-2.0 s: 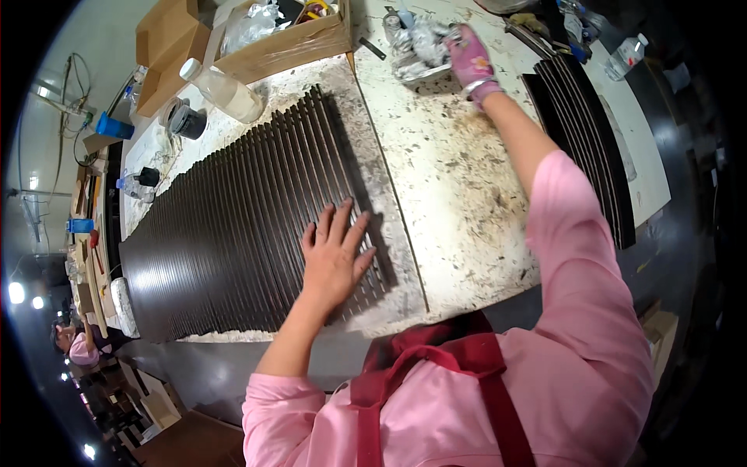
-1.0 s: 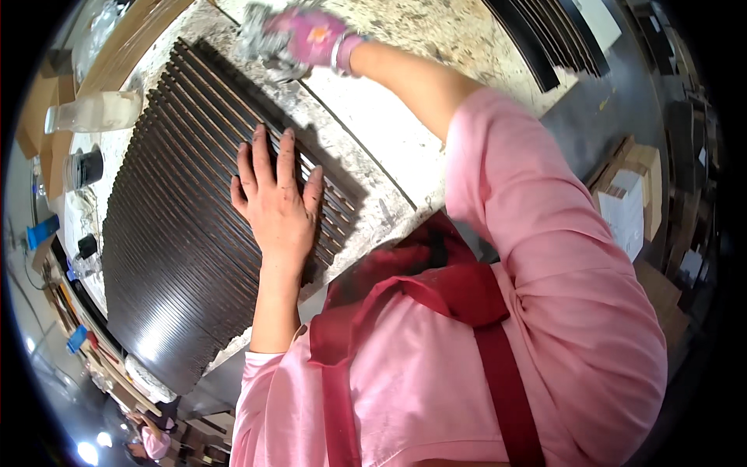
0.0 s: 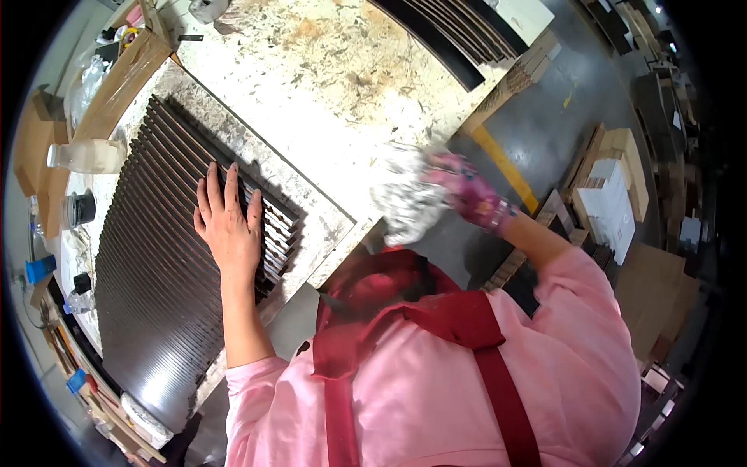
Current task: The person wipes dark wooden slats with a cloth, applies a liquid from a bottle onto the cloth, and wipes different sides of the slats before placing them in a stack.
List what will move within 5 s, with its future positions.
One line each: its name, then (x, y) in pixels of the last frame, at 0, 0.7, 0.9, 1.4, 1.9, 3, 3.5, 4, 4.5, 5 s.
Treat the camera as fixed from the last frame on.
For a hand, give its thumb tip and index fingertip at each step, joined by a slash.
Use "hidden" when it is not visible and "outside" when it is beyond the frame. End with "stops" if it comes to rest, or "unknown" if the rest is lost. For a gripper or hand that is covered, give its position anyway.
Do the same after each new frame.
stained white cloth: (409, 190) (299, 55) (415, 106) (405, 85) (346, 102) (279, 38) (297, 20) (304, 40) (280, 49) (323, 45)
dark curved wooden slat: (226, 158) (226, 158) (226, 158) (220, 159) (214, 160) (317, 135) (317, 149) (314, 144) (314, 143) (329, 134)
left hand: (255, 193)/(232, 167) (258, 197)/(235, 169) (263, 198)/(238, 170) (271, 203)/(217, 184) (258, 210)/(229, 188) (325, 218)/(350, 196) (317, 223)/(345, 195) (315, 215)/(337, 186) (323, 216)/(345, 189) (383, 216)/(327, 206)
right hand: (435, 192)/(424, 176) (300, 79)/(316, 57) (439, 148)/(429, 131) (436, 74)/(414, 56) (352, 118)/(336, 87) (281, 38)/(276, 30) (281, 5)/(282, 4) (293, 47)/(287, 43) (294, 41)/(289, 47) (321, 53)/(309, 39)

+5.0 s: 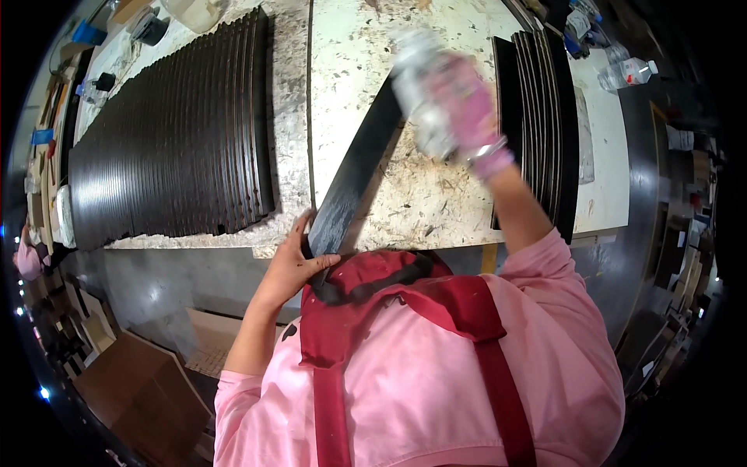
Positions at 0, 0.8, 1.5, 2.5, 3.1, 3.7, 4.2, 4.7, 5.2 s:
stained white cloth: (421, 91) (446, 67) (425, 87) (356, 166) (380, 175) stops
dark curved wooden slat: (362, 161) (357, 168) (350, 158) (284, 59) (502, 131) (514, 129) (541, 109) (398, 94) (217, 113)
left hand: (338, 258)/(312, 211) (314, 233)/(319, 222) (311, 224)/(315, 201) (300, 178)/(305, 166) (498, 185)/(494, 183) (516, 190)/(481, 188) (534, 109)/(531, 119) (415, 131)/(421, 110) (177, 91)/(191, 100)
right hand: (411, 99)/(416, 77) (449, 52)/(448, 46) (432, 79)/(441, 69) (370, 195)/(370, 165) (567, 224)/(584, 207) (544, 208)/(579, 181) (547, 223)/(581, 186) (474, 232)/(498, 193) (291, 198)/(274, 145)

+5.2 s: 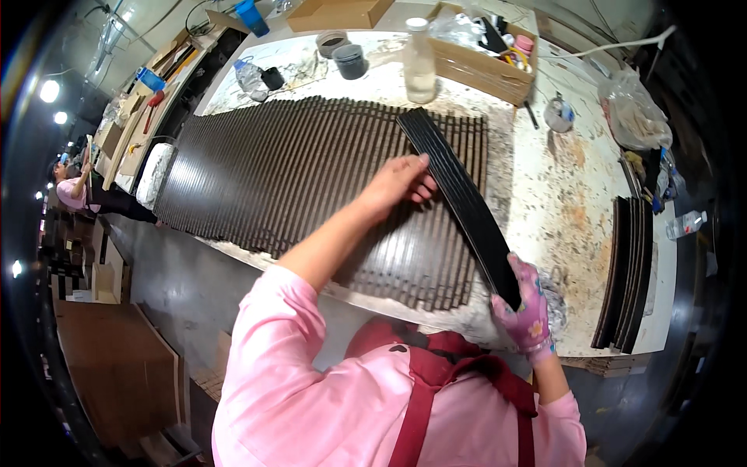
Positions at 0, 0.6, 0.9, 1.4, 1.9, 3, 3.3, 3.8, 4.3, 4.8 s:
dark curved wooden slat: (467, 204) (404, 151) (401, 146) (401, 127) (394, 127) (406, 125) (405, 123) (414, 143) (434, 170) (435, 170)
small gray sanding block: (259, 96) (259, 96) (259, 96) (259, 96) (240, 113) (380, 93) (368, 85) (361, 76) (398, 99) (415, 109)
left hand: (424, 158)/(429, 173) (295, 78)/(290, 81) (293, 74)/(289, 75) (256, 84)/(250, 88) (262, 96)/(252, 98) (360, 103)/(379, 92) (352, 96)/(368, 83) (350, 88)/(364, 74) (384, 115)/(400, 105) (405, 127)/(423, 111)
right hand: (500, 298)/(514, 256) (420, 193)/(434, 153) (414, 188)/(418, 155) (416, 166)/(418, 134) (414, 169)/(420, 136) (413, 159)/(423, 133) (416, 158)/(421, 131) (427, 207)/(455, 160) (451, 266)/(476, 229) (444, 257)/(474, 226)

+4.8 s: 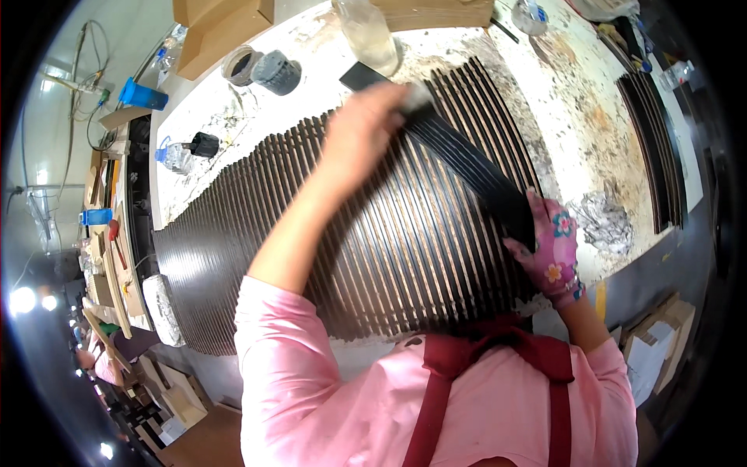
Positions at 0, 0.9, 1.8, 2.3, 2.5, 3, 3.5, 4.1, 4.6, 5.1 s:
stained white cloth: (602, 222) (602, 222) (602, 222) (602, 222) (602, 222) (602, 222) (602, 222) (593, 215) (547, 269) (558, 150)
dark curved wooden slat: (455, 149) (459, 154) (458, 177) (459, 168) (458, 155) (470, 146) (450, 178) (570, 197) (573, 199) (560, 241)
small gray sanding block: (414, 100) (496, 173) (473, 190) (538, 275) (475, 203) (226, 140) (234, 135) stops
left hand: (400, 122)/(414, 93) (468, 200)/(489, 171) (462, 224)/(474, 195) (503, 286)/(527, 267) (457, 241)/(459, 198) (220, 150)/(212, 144) (429, 254)/(431, 214) (563, 305)/(557, 255) (536, 269)/(551, 277) (533, 283)/(552, 285)
right hand: (514, 237)/(531, 192) (518, 244)/(526, 206) (529, 231)/(517, 218) (536, 240)/(514, 230) (543, 234)/(520, 221) (546, 238)/(527, 238) (511, 275)/(500, 251) (592, 238)/(598, 203) (566, 260)/(556, 250) (573, 160)/(564, 145)

